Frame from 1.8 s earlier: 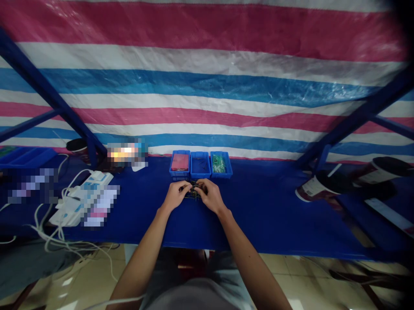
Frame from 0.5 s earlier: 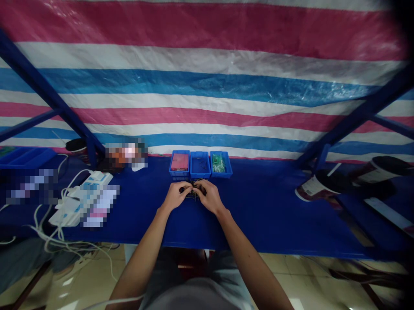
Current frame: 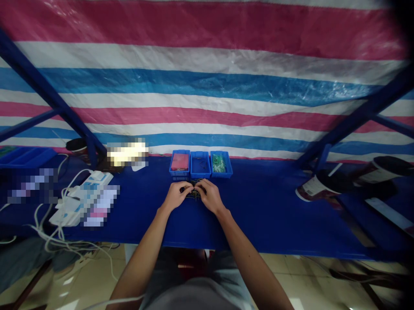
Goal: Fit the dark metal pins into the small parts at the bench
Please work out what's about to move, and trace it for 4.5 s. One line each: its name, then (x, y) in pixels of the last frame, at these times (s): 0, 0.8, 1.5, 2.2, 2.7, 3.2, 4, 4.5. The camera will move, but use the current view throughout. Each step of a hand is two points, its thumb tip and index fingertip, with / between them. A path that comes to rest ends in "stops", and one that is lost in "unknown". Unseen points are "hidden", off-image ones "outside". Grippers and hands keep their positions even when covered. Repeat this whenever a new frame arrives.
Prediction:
small dark part: (195, 187) (206, 178) hidden hidden hidden hidden hidden hidden
small dark part: hidden hidden hidden hidden (213, 186) (195, 186) stops
right hand: (197, 187)/(195, 189) (207, 179)/(207, 188) (218, 185)/(216, 186) (215, 189)/(214, 190) (213, 185)/(211, 186) (197, 188)/(196, 189) (196, 187)/(192, 186) (196, 187)/(192, 187)

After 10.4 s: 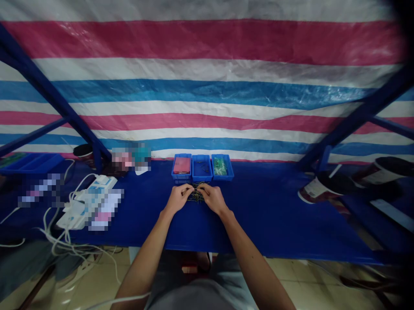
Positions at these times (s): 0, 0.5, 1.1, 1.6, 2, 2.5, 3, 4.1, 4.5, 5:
small dark part: (196, 189) (197, 188) (196, 189) (196, 190) (195, 189) (197, 189) (196, 189) (201, 186) (209, 169) hidden
right hand: (199, 189)/(197, 189) (200, 188)/(198, 192) (200, 188)/(198, 191) (198, 191)/(193, 189) (198, 189)/(194, 189) (199, 189)/(196, 190) (199, 190)/(196, 187) (201, 186)/(205, 196) (209, 170)/(208, 168) (215, 188)/(213, 188)

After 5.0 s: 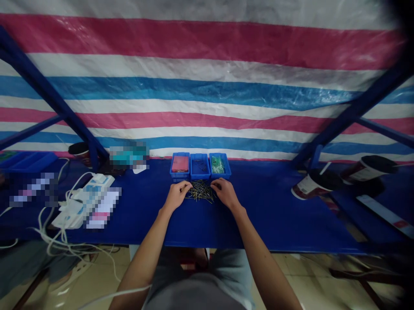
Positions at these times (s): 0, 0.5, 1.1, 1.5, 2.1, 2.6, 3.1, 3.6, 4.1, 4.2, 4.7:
small dark part: hidden (208, 187) (200, 183) (195, 186) stops
right hand: (212, 186)/(211, 186) (210, 188)/(207, 187) (201, 183)/(200, 184) (196, 187)/(193, 188) (197, 187)/(194, 185) (196, 188)/(193, 187) (197, 188)/(193, 188) (197, 188)/(194, 189) (197, 187)/(193, 188) (197, 187)/(193, 188) (197, 186)/(196, 190)

